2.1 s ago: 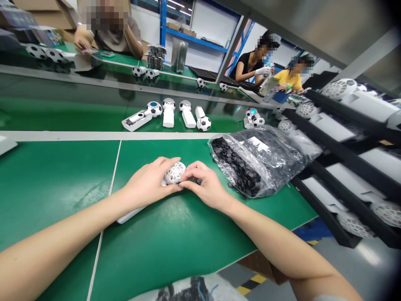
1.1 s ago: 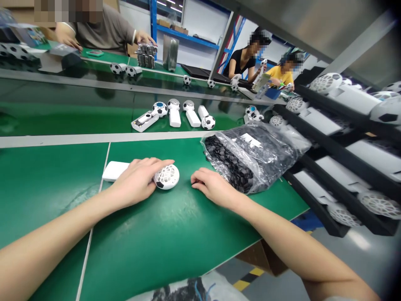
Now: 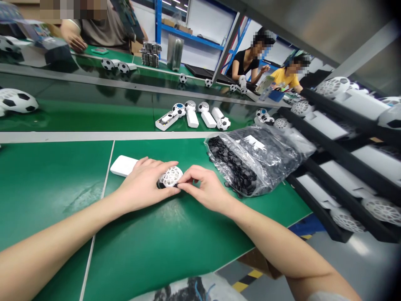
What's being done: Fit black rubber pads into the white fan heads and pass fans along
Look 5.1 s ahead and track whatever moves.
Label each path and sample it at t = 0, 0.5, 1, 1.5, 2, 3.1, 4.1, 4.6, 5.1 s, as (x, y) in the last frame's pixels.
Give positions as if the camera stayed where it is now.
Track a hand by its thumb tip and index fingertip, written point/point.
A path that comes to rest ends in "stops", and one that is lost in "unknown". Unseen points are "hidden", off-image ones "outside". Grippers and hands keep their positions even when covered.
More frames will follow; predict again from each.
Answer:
white soccer-ball handheld fan: (148, 171) (146, 173) (146, 171) (144, 172) (145, 169) (158, 168) (161, 169) (170, 173) (177, 173)
black rubber pad: (160, 185) (160, 183) (158, 184) (157, 185) (149, 187) hidden hidden hidden hidden
black rubber pad: (177, 186) (178, 185) (177, 184) (173, 188) (164, 188) (155, 191) (144, 186) hidden hidden
black rubber pad: hidden hidden hidden hidden (201, 170) (172, 187) (158, 190) (150, 190) (147, 188)
left hand: (180, 189)/(177, 165) (179, 188)/(177, 167) (180, 187)/(178, 169) (175, 191)/(177, 171) (168, 193)/(168, 168) (169, 195)/(172, 176) (161, 196)/(166, 174) (153, 197)/(167, 174) (149, 203)/(167, 174)
right hand: (180, 185)/(179, 187) (178, 185)/(182, 183) (180, 176)/(184, 176) (212, 162)/(204, 156) (202, 169)/(199, 164) (174, 188)/(177, 186) (197, 169)/(195, 171) (201, 174)/(198, 172) (201, 168)/(200, 171)

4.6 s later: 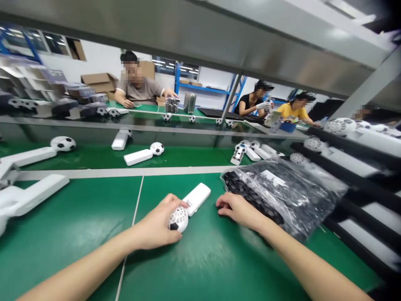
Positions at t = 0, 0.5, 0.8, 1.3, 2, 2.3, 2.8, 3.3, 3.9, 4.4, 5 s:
white soccer-ball handheld fan: (189, 208) (195, 209) (193, 208) (191, 207) (189, 210) (193, 208) (118, 156) (134, 157) stops
white soccer-ball handheld fan: (28, 198) (28, 198) (28, 198) (28, 198) (28, 198) (28, 198) (28, 198) (88, 219) (159, 222) (182, 223) (179, 225)
black rubber pad: (219, 208) (220, 205) (207, 211) (186, 219) (186, 221) hidden hidden hidden hidden hidden hidden
black rubber pad: hidden hidden hidden hidden hidden hidden hidden hidden hidden (225, 227) (202, 225)
left hand: (177, 235)/(189, 210) (174, 241)/(190, 210) (173, 236)/(191, 210) (186, 225)/(189, 212) (186, 224)/(190, 212) (183, 226)/(187, 210) (103, 166)/(100, 160) (116, 197)/(109, 182) (163, 233)/(174, 221) (193, 227)/(200, 196) (201, 228)/(203, 202)
right hand: (221, 211)/(218, 209) (221, 205)/(220, 208) (209, 210)/(206, 213) (187, 221)/(188, 222) (186, 224)/(188, 222) (185, 222)/(189, 219) unknown

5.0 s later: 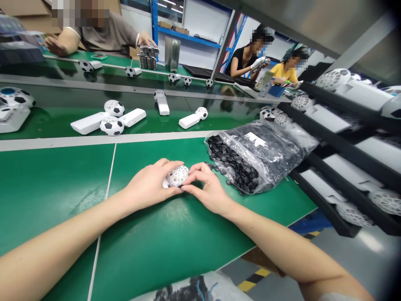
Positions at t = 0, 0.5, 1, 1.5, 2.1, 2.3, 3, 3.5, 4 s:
white soccer-ball handheld fan: (157, 189) (159, 190) (153, 176) (155, 173) (157, 170) (162, 169) (171, 170) stops
black rubber pad: (181, 186) (180, 187) (169, 189) (165, 186) (165, 184) (160, 184) hidden hidden hidden
black rubber pad: hidden hidden (199, 175) (185, 188) (180, 187) (175, 191) (165, 191) stops
black rubber pad: hidden hidden hidden hidden hidden hidden (200, 172) (183, 187) (178, 190)
left hand: (181, 189)/(183, 165) (177, 187)/(181, 165) (161, 181)/(182, 167) (170, 193)/(180, 166) (183, 191)/(181, 171) (177, 194)/(181, 170) (169, 195)/(183, 175) (168, 197)/(184, 177) (182, 196)/(185, 180)
right hand: (184, 187)/(186, 186) (195, 173)/(196, 170) (198, 176)/(198, 176) (187, 188)/(187, 190) (181, 185)/(185, 174) (199, 167)/(198, 164) (201, 173)/(199, 174) (188, 188)/(181, 191) (182, 190)/(180, 194)

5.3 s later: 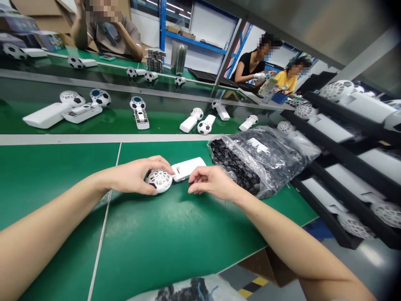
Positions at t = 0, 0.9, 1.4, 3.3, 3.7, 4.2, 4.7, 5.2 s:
white soccer-ball handheld fan: (175, 175) (175, 172) (175, 168) (176, 113) stops
white soccer-ball handheld fan: hidden hidden hidden (108, 183) (157, 183) (161, 196) (160, 198) (155, 184)
black rubber pad: (190, 186) (165, 184) (167, 182) hidden hidden hidden hidden hidden
black rubber pad: hidden hidden hidden hidden (206, 176) (193, 186) (185, 191) (178, 189)
left hand: (156, 190)/(174, 175) (169, 192)/(174, 172) (167, 185)/(170, 176) (133, 181)/(129, 165) (175, 188)/(178, 159) (182, 191)/(183, 161) (186, 191)/(186, 169) (172, 185)/(182, 167)
right hand: (186, 190)/(190, 185) (169, 185)/(166, 187) (167, 182)/(169, 178) (233, 179)/(229, 178) (206, 178)/(207, 176) (196, 186)/(193, 188) (184, 193)/(189, 175) (214, 174)/(211, 174)

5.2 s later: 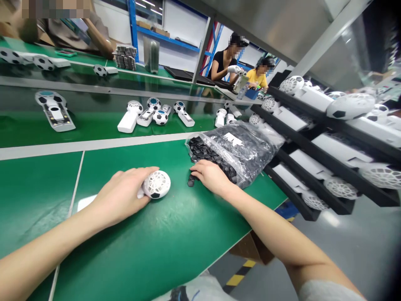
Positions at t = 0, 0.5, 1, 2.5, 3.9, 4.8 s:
white soccer-ball handheld fan: (128, 194) (128, 185) (126, 184) (148, 176) (148, 176) (152, 179)
black rubber pad: (155, 195) (145, 196) (142, 197) hidden hidden hidden
black rubber pad: (191, 174) (178, 185) (158, 194) (142, 199) (134, 194) hidden
black rubber pad: hidden hidden hidden (170, 193) (149, 197) (132, 196)
black rubber pad: hidden hidden hidden hidden (188, 184) (157, 187)
left hand: (148, 192)/(159, 171) (146, 197)/(160, 170) (162, 197)/(159, 173) (157, 205)/(165, 182) (154, 204)/(151, 175) (137, 202)/(153, 176)
right hand: (193, 173)/(191, 174) (179, 186)/(177, 184) (160, 195)/(164, 192) (173, 193)/(168, 196) (188, 188)/(187, 186) (160, 187)/(155, 185)

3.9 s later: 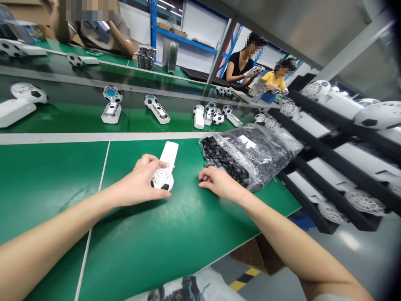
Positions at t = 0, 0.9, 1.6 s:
black rubber pad: (165, 187) (152, 184) hidden
black rubber pad: (200, 181) (174, 179) (161, 180)
left hand: (170, 193)/(167, 167) (156, 190)/(170, 169) (163, 185)/(166, 173)
right hand: (200, 184)/(200, 182) (176, 179)/(172, 176) (162, 182)/(166, 173)

